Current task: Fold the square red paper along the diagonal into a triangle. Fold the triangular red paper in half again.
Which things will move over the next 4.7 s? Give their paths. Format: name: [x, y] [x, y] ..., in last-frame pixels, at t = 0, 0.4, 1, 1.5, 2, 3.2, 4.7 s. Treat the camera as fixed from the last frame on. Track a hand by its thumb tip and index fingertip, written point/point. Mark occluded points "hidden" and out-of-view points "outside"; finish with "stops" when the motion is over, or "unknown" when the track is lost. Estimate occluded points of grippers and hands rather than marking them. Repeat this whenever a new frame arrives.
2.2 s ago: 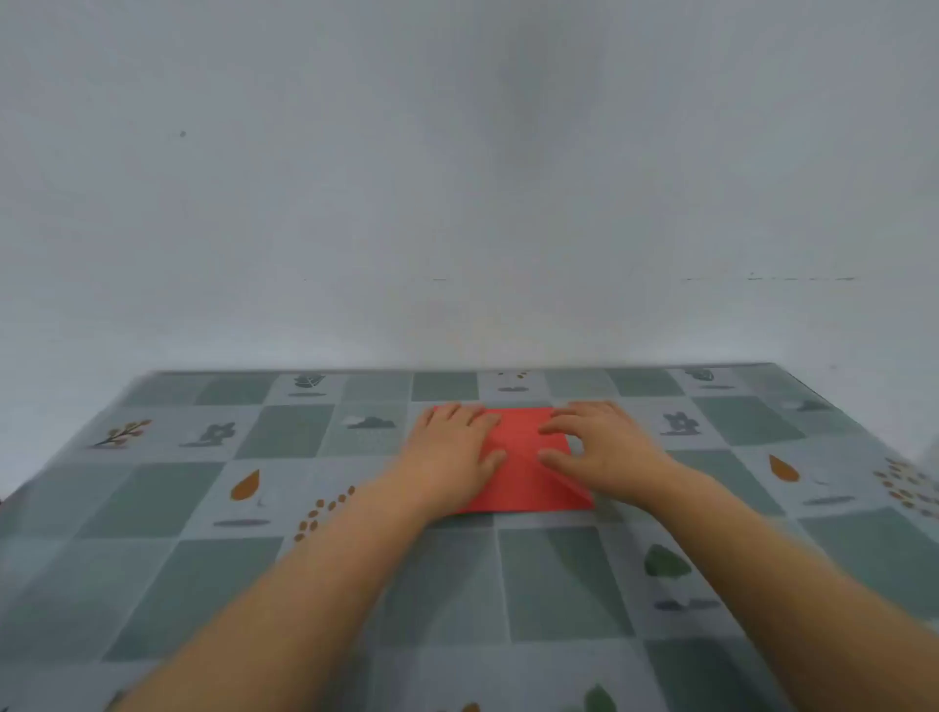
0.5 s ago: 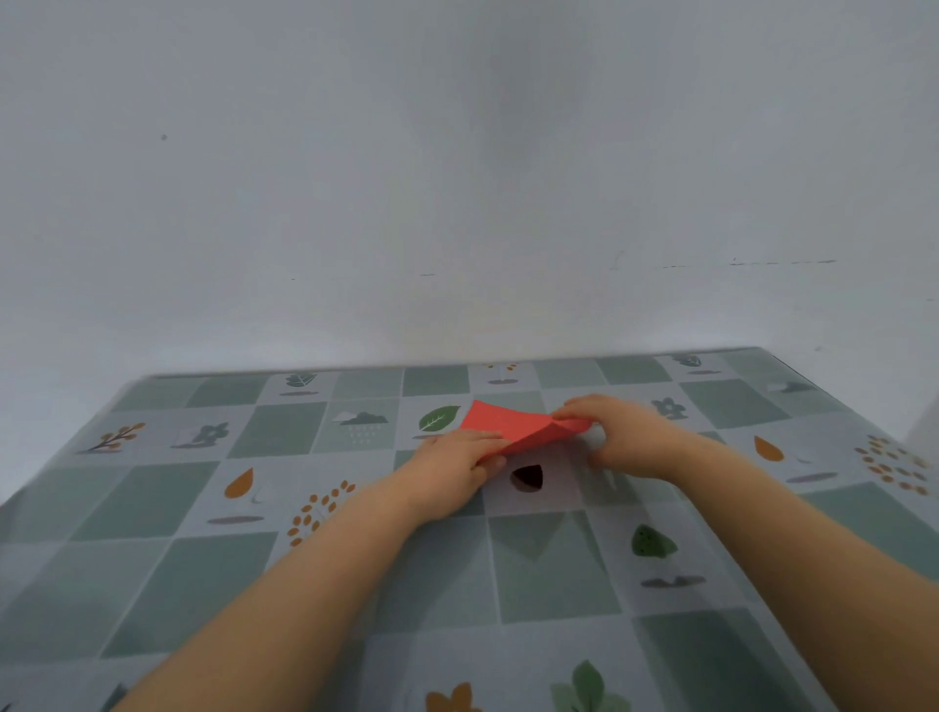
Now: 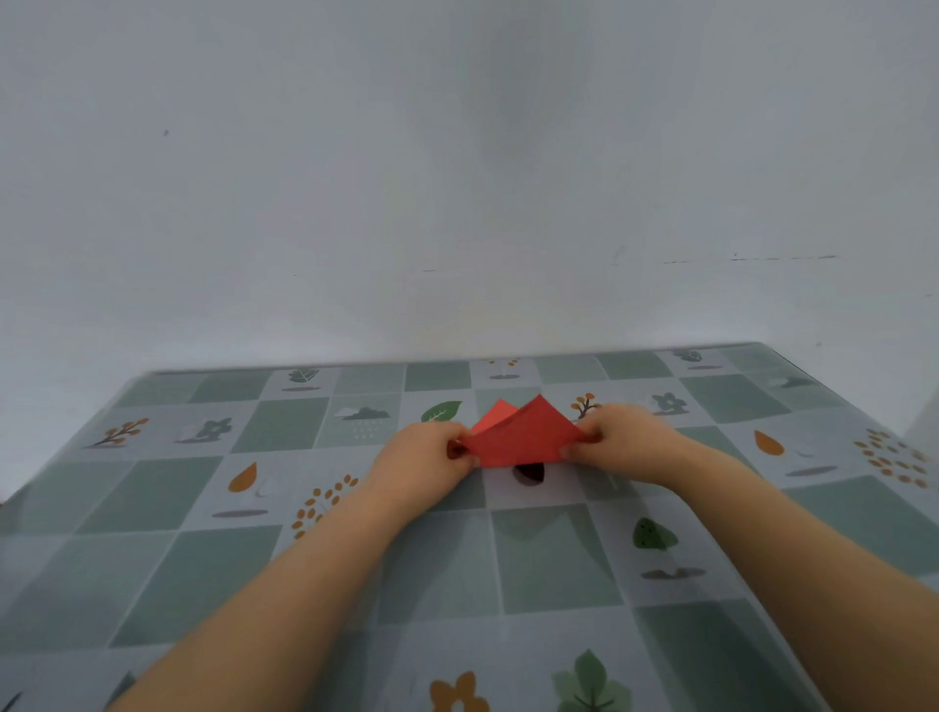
red paper sheet: [524, 437] [511, 429] [508, 440] [504, 436] [508, 438] [517, 437] [516, 437]
left hand: [473, 453]/[473, 448] [461, 438]/[450, 419] [457, 448]/[478, 428] [478, 452]/[488, 440] [477, 453]/[487, 437] [484, 465]/[514, 449] [508, 472]/[507, 465]
right hand: [564, 447]/[590, 463] [550, 426]/[553, 402] [548, 437]/[546, 422] [535, 467]/[514, 472] [546, 464]/[519, 468] [569, 463]/[540, 463] [583, 449]/[556, 445]

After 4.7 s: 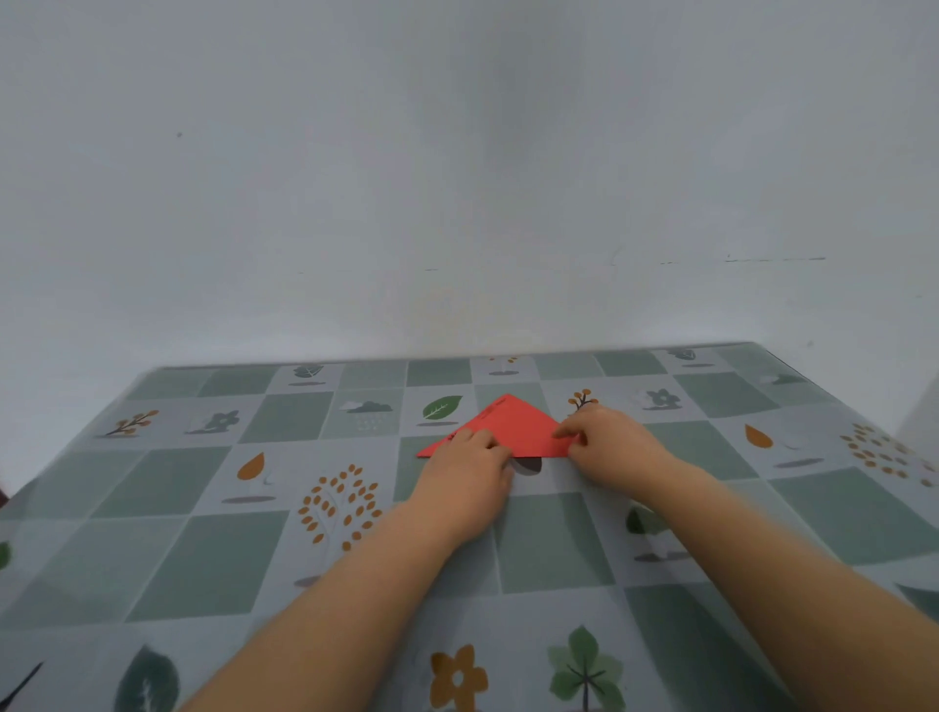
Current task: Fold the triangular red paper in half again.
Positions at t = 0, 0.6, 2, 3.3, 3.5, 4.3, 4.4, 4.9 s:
red paper sheet: [515, 429] [524, 432] [503, 426] [499, 440] [493, 436] [498, 442] stops
left hand: [507, 461]/[506, 456] [505, 464]/[504, 456] [489, 438]/[465, 467] [484, 452]/[480, 423] stops
right hand: [579, 441]/[553, 437] [580, 433]/[574, 418] [536, 431]/[535, 424] [533, 447]/[530, 436] [522, 471]/[485, 464] [554, 459]/[530, 465] [572, 460]/[543, 465] [576, 447]/[559, 450]

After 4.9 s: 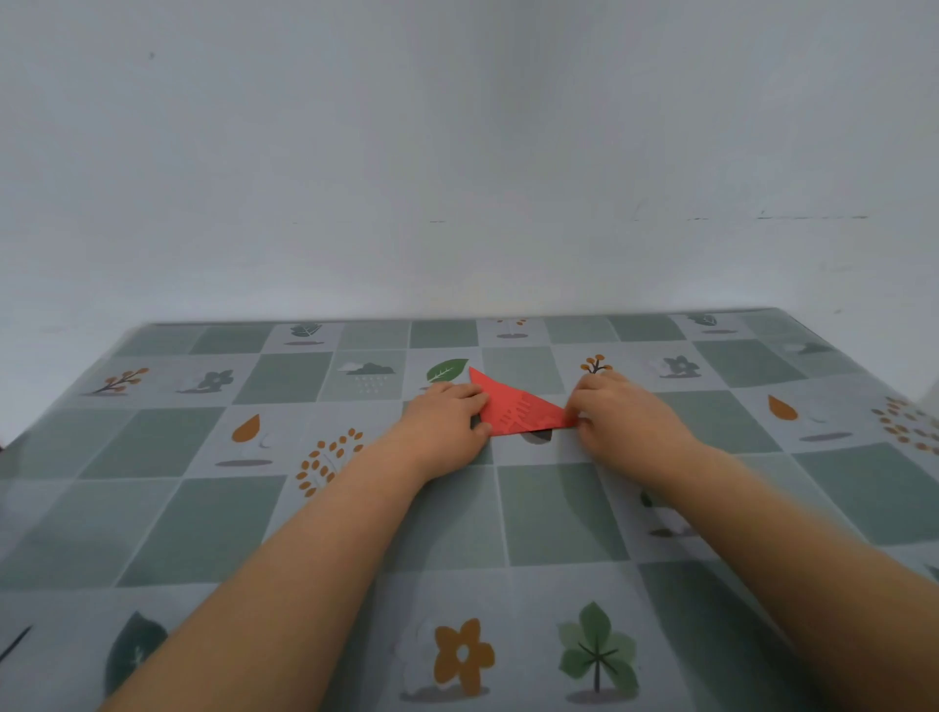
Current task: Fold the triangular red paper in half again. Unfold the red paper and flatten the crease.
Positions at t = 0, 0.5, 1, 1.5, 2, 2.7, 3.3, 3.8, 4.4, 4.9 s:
red paper sheet: [511, 410] [505, 405] [507, 368] [520, 373] [526, 385] [503, 403] [506, 413] [527, 423] [505, 411] [491, 412]
left hand: [493, 418]/[486, 387] [511, 440]/[484, 396] [504, 349]/[503, 351] [527, 334]/[520, 336] [528, 328]/[526, 336] [498, 364]/[500, 362] [496, 381]/[502, 361] [521, 407]/[523, 378] [494, 399]/[473, 366] [410, 382]/[397, 355]
right hand: [590, 415]/[570, 418] [549, 411]/[535, 405] [547, 363]/[544, 367] [546, 335]/[542, 342] [540, 336]/[539, 350] [552, 400]/[546, 400] [541, 416]/[544, 417] [561, 428]/[541, 427] stops

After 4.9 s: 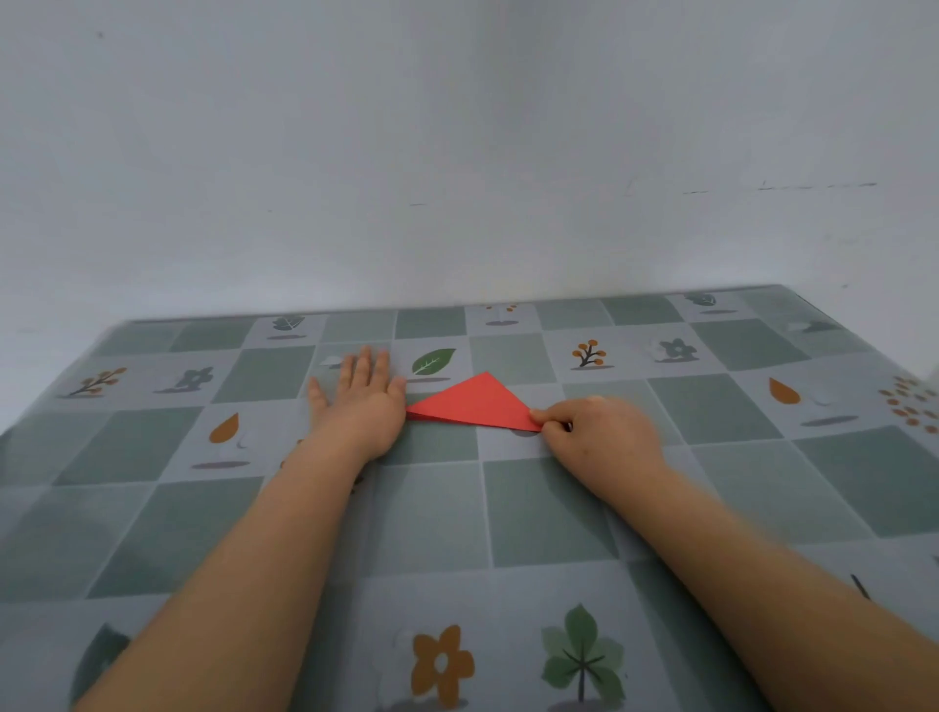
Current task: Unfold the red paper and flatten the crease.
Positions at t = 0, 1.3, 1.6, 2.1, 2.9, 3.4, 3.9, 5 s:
red paper sheet: [478, 404] [485, 397] [488, 398] [523, 407] [488, 400] [483, 403] [490, 403] [489, 392]
left hand: [393, 376]/[381, 347] [421, 389]/[445, 386] [434, 409]/[459, 404] [516, 393]/[514, 363] [468, 398]/[462, 361] [468, 398]/[459, 361] [469, 398]/[460, 359] [431, 390]/[442, 390]
right hand: [553, 416]/[532, 413] [543, 397]/[525, 391] [540, 403]/[523, 405] [561, 426]/[529, 422] [519, 399]/[505, 372] [503, 427]/[499, 382] [546, 429]/[535, 387] [538, 405]/[530, 397]

